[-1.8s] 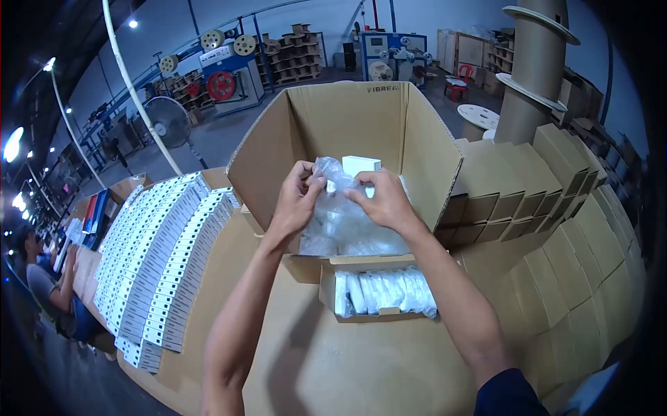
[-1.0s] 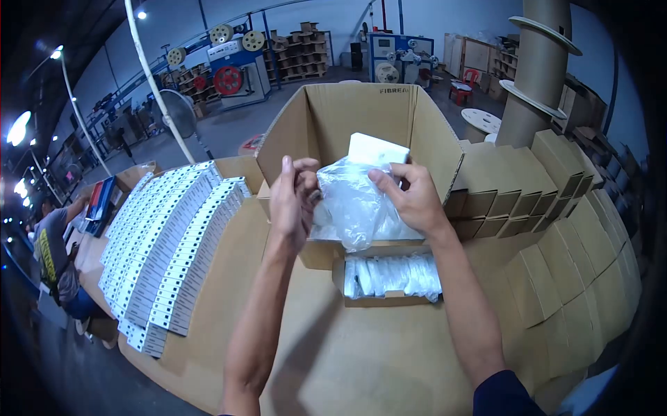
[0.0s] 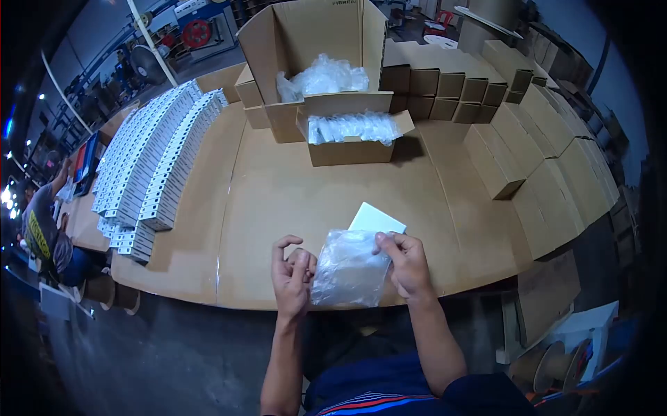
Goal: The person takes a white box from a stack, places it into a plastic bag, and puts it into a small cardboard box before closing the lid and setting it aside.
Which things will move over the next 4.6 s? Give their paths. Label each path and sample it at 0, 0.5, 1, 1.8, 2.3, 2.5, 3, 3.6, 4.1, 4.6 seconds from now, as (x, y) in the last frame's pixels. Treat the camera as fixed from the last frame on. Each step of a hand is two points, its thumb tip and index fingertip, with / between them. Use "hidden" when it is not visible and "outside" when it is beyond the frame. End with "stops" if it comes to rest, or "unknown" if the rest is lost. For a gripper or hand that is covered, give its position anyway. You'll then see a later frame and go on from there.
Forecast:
white product box with logo: (375, 226) (385, 247) (381, 248) (376, 255) (349, 236) (354, 247) (353, 255) (343, 261) (342, 265) (350, 266)
clear plastic bag: (349, 268) (344, 261) (356, 269) (335, 271) (349, 286) (350, 287) (353, 287) (343, 279) (342, 267) (348, 269)
left hand: (305, 254)/(297, 241) (328, 253)/(328, 255) (351, 262)/(345, 246) (354, 283)/(336, 256) (361, 293)/(346, 273) (357, 291)/(345, 274) (350, 284)/(345, 269) (311, 271)/(329, 261) (311, 271)/(314, 247) (334, 269)/(340, 263)
right hand: (377, 236)/(372, 250) (375, 278)/(371, 255) (363, 274)/(371, 270) (368, 283)/(369, 272) (366, 256)/(388, 224) (366, 255)/(379, 232) (361, 243)/(365, 231) (372, 258)/(367, 253) (372, 257)/(367, 244) (359, 273)/(357, 264)

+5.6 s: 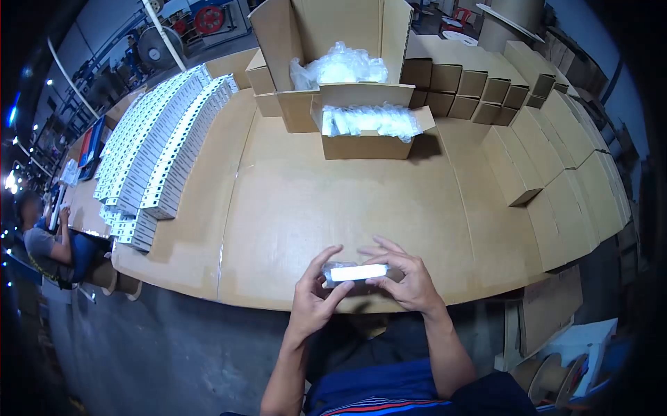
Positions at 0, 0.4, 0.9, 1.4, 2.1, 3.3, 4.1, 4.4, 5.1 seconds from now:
white product box with logo: (357, 272) (347, 267) (336, 170) (330, 107) (327, 118) hidden hidden hidden hidden
clear plastic bag: (355, 275) (346, 271) (334, 172) (329, 104) (327, 116) hidden hidden hidden hidden
small brown cardboard box: (369, 131) (369, 131) (369, 131) (369, 127) (369, 125) (386, 198) (386, 212) (388, 209) (389, 207)
left hand: (347, 278)/(339, 246) (346, 276)/(347, 262) (333, 203)/(312, 162) (349, 153)/(319, 113) (345, 146)/(322, 114) (376, 216)/(337, 178) (361, 207)/(330, 185) (363, 224)/(343, 208) (364, 243)/(368, 219)
right hand: (367, 284)/(364, 267) (374, 282)/(368, 264) (359, 179)/(359, 162) (336, 118)/(339, 101) (319, 143)/(334, 119) (402, 229)/(426, 177) (392, 230)/(425, 192) (402, 223)/(438, 206) (398, 246)/(402, 240)

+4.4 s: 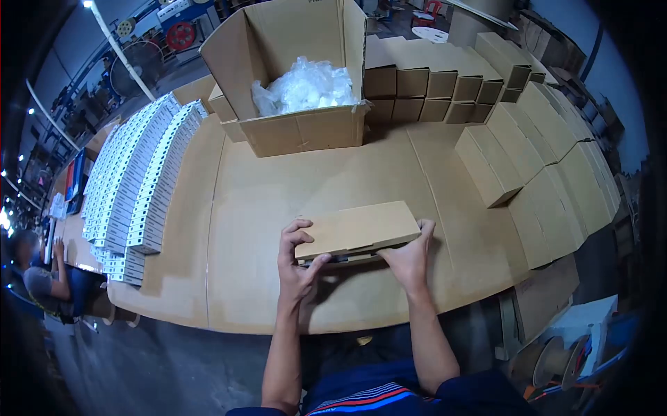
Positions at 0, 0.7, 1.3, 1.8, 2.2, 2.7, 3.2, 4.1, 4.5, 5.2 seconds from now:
small brown cardboard box: (356, 233) (357, 232) (355, 232) (352, 225) (352, 225) (350, 224) (350, 225) (351, 229) (352, 223) (487, 242)
left hand: (331, 253)/(310, 239) (334, 270)/(335, 248) (335, 267)/(346, 245) (330, 253)/(342, 235) (343, 257)/(340, 252) (342, 255)/(339, 253) (349, 257)/(349, 252) (341, 252)/(329, 243) (335, 247)/(326, 235) (461, 231)/(472, 208)
right hand: (373, 244)/(409, 223) (369, 270)/(371, 264) (398, 260)/(400, 240) (372, 253)/(371, 243) (367, 252)/(369, 251) (367, 249)/(372, 252) (368, 248)/(377, 250) (370, 250)/(381, 235) (380, 246)/(398, 226) (486, 275)/(518, 268)

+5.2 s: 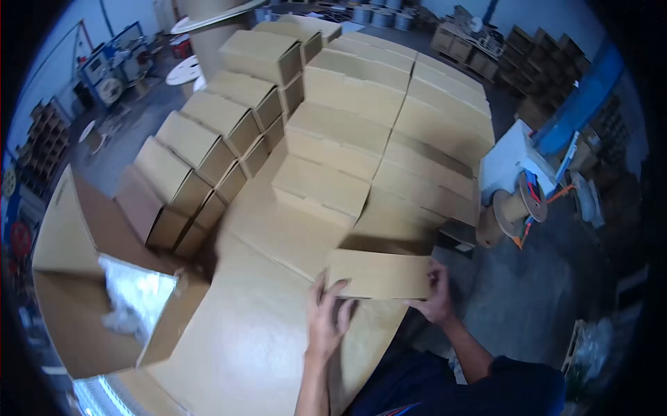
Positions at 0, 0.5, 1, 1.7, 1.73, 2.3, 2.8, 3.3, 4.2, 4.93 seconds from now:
small brown cardboard box: (378, 275) (403, 221) (394, 234) stops
left hand: (349, 303)/(342, 283) (373, 236)/(382, 216) unknown
right hand: (400, 302)/(423, 272) (420, 258)/(442, 243) unknown

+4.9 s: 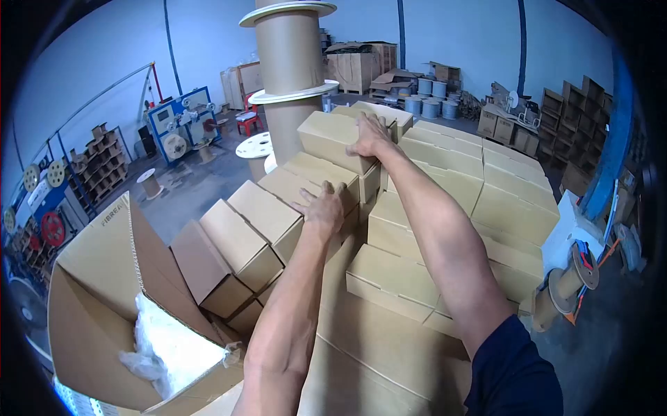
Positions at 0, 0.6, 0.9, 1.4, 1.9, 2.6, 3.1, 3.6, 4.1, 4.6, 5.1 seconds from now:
small brown cardboard box: (336, 140) (335, 205) outside outside outside outside (219, 415) outside stops
left hand: (335, 211)/(339, 185) (303, 181)/(290, 162) outside unknown
right hand: (348, 151)/(357, 118) (325, 326)/(380, 250) outside outside outside outside (251, 377)/(248, 369) outside/(231, 408) unknown

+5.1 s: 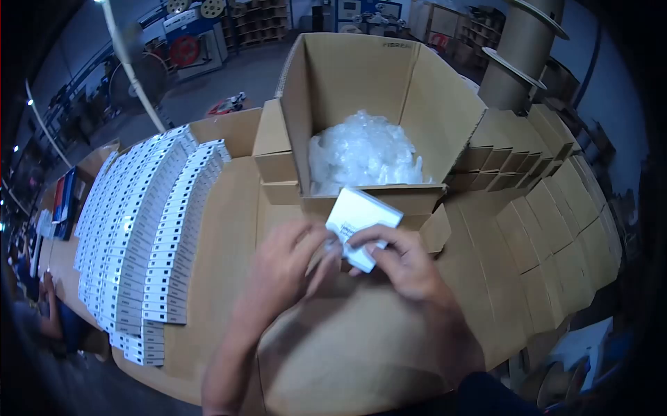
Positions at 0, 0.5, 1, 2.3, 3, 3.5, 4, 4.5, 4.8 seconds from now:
white product box with logo: (362, 226) (414, 132) (459, 194) (394, 362) (396, 360) (408, 350) (444, 344) (411, 398) (372, 400)
clear plastic bag: hidden (348, 143) (398, 206) (363, 365) (364, 366) (365, 343) (368, 361) (361, 372) (366, 374)
left hand: (325, 254)/(325, 236) (324, 145)/(323, 142) (369, 221)/(369, 220) (364, 376)/(352, 360) (360, 346)/(355, 350) (354, 361)/(331, 328) (372, 372)/(362, 358) (367, 377)/(355, 361) (371, 377)/(355, 358)
right hand: (363, 249)/(347, 245) (401, 148)/(392, 133) (418, 235)/(420, 181) (379, 370)/(382, 366) (383, 369)/(387, 364) (389, 357)/(392, 352) (443, 344)/(466, 316) (416, 368)/(419, 363) (389, 368)/(371, 372)

